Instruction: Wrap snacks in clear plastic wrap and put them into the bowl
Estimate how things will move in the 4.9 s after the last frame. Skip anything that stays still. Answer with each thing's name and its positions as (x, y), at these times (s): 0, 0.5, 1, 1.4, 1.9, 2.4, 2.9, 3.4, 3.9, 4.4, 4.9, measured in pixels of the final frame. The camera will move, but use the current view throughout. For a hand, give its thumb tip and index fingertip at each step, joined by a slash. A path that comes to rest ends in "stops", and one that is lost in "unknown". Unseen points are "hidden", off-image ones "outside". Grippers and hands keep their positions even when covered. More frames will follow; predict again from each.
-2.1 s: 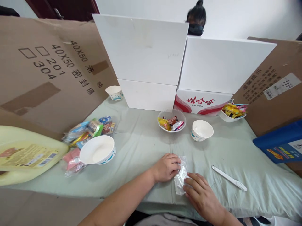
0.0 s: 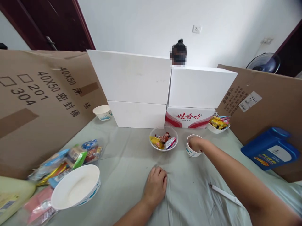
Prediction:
clear plastic wrap sheet: hidden hidden hidden hidden hidden hidden hidden (80, 141) (172, 187) (170, 190) (175, 188)
green-edged cracker packet: (76, 157) (76, 157) (76, 157) (76, 157) (76, 157) (76, 157) (76, 149) (76, 140) (170, 185) (169, 187) (173, 187)
white utility knife: (226, 195) (226, 195) (226, 195) (226, 195) (226, 195) (226, 195) (226, 195) (226, 195) (226, 195) (174, 192) (233, 225)
left hand: (163, 177)/(167, 178) (164, 177)/(167, 179) (166, 178)/(169, 176) (165, 178)/(168, 179) (166, 179)/(169, 180) (167, 185)/(170, 181) (96, 151)/(84, 146) (78, 149)/(75, 139) (164, 185)/(161, 171) (168, 193)/(167, 187) (169, 191)/(169, 183)

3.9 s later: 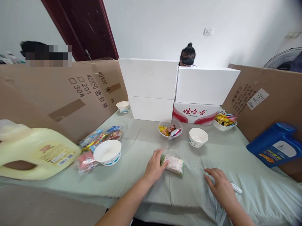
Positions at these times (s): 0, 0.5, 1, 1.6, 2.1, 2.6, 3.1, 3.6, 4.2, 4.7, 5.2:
clear plastic wrap sheet: (174, 164) (172, 165) (176, 165) (181, 165) (175, 166) (176, 174) (173, 173) (178, 174) (174, 167) (175, 172) (174, 159)
green-edged cracker packet: (172, 164) (171, 165) (174, 165) (178, 165) (177, 164) (177, 166) (178, 164) (178, 167) (173, 165) (178, 156) (170, 122)
white utility knife: (235, 187) (173, 161) (213, 179) (208, 187) stops
left hand: (167, 161)/(165, 151) (170, 167)/(170, 163) (170, 166)/(171, 161) (154, 158)/(155, 157) (161, 160)/(162, 160) (166, 176)/(169, 177) (171, 169)/(176, 160) (168, 163)/(171, 163) (166, 172)/(170, 170) (168, 168)/(168, 154) (172, 173)/(174, 162)
right hand: (206, 175)/(204, 172) (179, 167)/(175, 163) (197, 172)/(196, 166) (207, 167)/(205, 163) (184, 175)/(181, 177) (193, 180)/(192, 180) (185, 169)/(184, 156) (189, 170)/(189, 171) (179, 173)/(172, 166) (185, 163)/(178, 152) (177, 122)/(172, 118)

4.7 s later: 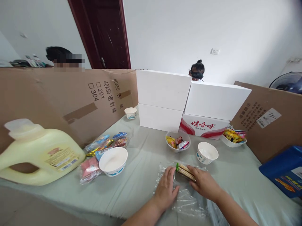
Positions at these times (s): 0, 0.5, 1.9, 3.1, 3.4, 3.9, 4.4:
clear plastic wrap sheet: (183, 191) (181, 175) (183, 185) (173, 187) (164, 193) (180, 209) (185, 204)
green-edged cracker packet: (186, 172) (178, 133) stops
left hand: (175, 186)/(176, 169) (180, 191)/(182, 179) (179, 190)/(180, 173) (168, 223)/(167, 194) outside/(187, 215) outside outside/(161, 198)
right hand: (194, 182)/(186, 168) (185, 134)/(181, 129) (168, 171)/(165, 162) (189, 223)/(184, 181) outside/(170, 197) outside (210, 214)/(209, 205)

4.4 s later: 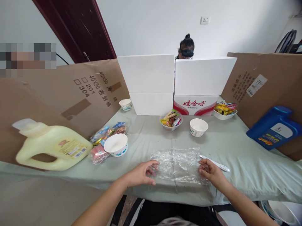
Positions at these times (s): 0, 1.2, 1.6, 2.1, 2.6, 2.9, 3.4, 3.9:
clear plastic wrap sheet: (178, 166) (177, 163) (178, 162) (172, 162) (174, 163) (176, 166) (178, 159) (178, 158)
left hand: (155, 186)/(159, 165) (160, 154)/(164, 153) (182, 174)/(184, 157) (164, 171)/(163, 151) (152, 178)/(158, 172) (150, 172)/(155, 173) (156, 149)/(159, 149) (159, 146)/(159, 144)
right hand: (199, 169)/(199, 164) (195, 156)/(194, 152) (199, 152)/(198, 149) (183, 172)/(184, 154) (193, 188)/(185, 173) (199, 183)/(195, 183) (198, 158)/(197, 160) (198, 158)/(199, 156)

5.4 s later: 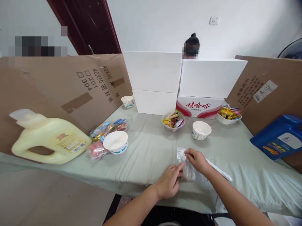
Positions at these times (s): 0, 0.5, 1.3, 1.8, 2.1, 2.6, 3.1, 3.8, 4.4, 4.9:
clear plastic wrap sheet: (186, 165) (182, 163) (185, 164) (185, 168) (184, 166) (183, 163) (182, 161) (177, 160) (200, 122) hidden
left hand: (177, 184)/(186, 165) (181, 173)/(184, 168) (182, 164)/(185, 160) (182, 166)/(184, 163) (181, 165)/(184, 163) (179, 164)/(186, 153) (180, 164)/(181, 161) (172, 156)/(177, 149) (174, 157)/(179, 155) (176, 158)/(179, 157)
right hand: (187, 155)/(184, 155) (183, 151)/(183, 153) (181, 198)/(180, 178) (185, 181)/(181, 179) (184, 182)/(179, 177) (187, 160)/(183, 159) (186, 155)/(185, 152) (177, 172)/(176, 156) (202, 126)/(199, 125) (195, 125)/(197, 123)

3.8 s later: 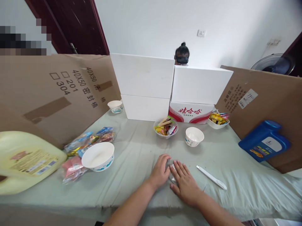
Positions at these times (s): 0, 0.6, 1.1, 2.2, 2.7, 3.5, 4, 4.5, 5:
clear plastic wrap sheet: (171, 171) (193, 129) hidden hidden hidden hidden hidden hidden hidden
white utility knife: (212, 178) (212, 178) (212, 178) (212, 178) (212, 178) (212, 178) (209, 175) (189, 172) (218, 180)
white paper bowl with blue print: (98, 157) (98, 157) (98, 157) (93, 170) (87, 179) stops
dark blue snack packet: (105, 131) (105, 131) (105, 131) (105, 131) (105, 131) (129, 122) (172, 162) (172, 163) (169, 164)
clear plastic wrap sheet: hidden hidden hidden hidden hidden (129, 123) (174, 165) (174, 167) (171, 165)
left hand: (166, 168)/(171, 159) (168, 168)/(173, 165) (170, 170)/(173, 168) (92, 181)/(96, 178) (100, 134)/(96, 129) (126, 120)/(126, 119) (170, 161)/(170, 154) (169, 162)/(171, 154) (167, 161)/(169, 156)
right hand: (171, 185)/(169, 167) (195, 132)/(192, 132) (188, 132)/(189, 129) (171, 172)/(169, 172) (170, 172)/(169, 172) (171, 170)/(169, 171) (206, 172)/(204, 169) (192, 171)/(189, 168) (172, 174)/(172, 164)

